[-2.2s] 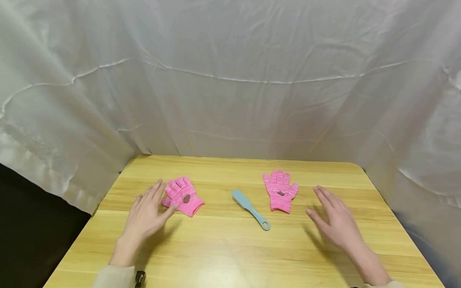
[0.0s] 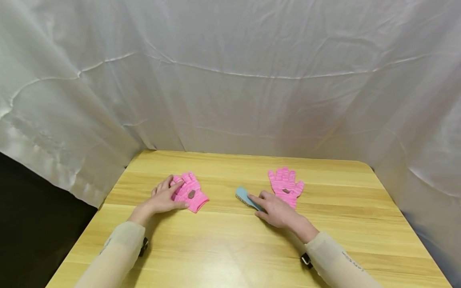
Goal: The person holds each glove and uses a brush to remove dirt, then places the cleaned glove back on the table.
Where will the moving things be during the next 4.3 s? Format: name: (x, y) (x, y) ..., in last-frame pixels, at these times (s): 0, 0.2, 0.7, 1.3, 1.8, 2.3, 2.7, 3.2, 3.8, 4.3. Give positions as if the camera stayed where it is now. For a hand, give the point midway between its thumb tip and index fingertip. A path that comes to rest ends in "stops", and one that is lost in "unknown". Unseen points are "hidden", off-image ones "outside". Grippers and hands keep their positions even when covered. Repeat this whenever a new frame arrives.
light blue brush: (253, 203) (252, 203) (254, 203) (254, 203) (254, 203) (254, 203) (253, 203) (253, 202) (254, 200) (256, 190)
left hand: (187, 192) (188, 193) (191, 194) (189, 197) (186, 191) (185, 184) (178, 178) (183, 181) stops
right hand: (253, 204) (254, 203) (255, 203) (256, 203) (254, 203) (254, 203) (254, 203) (254, 202) (256, 198) (259, 191)

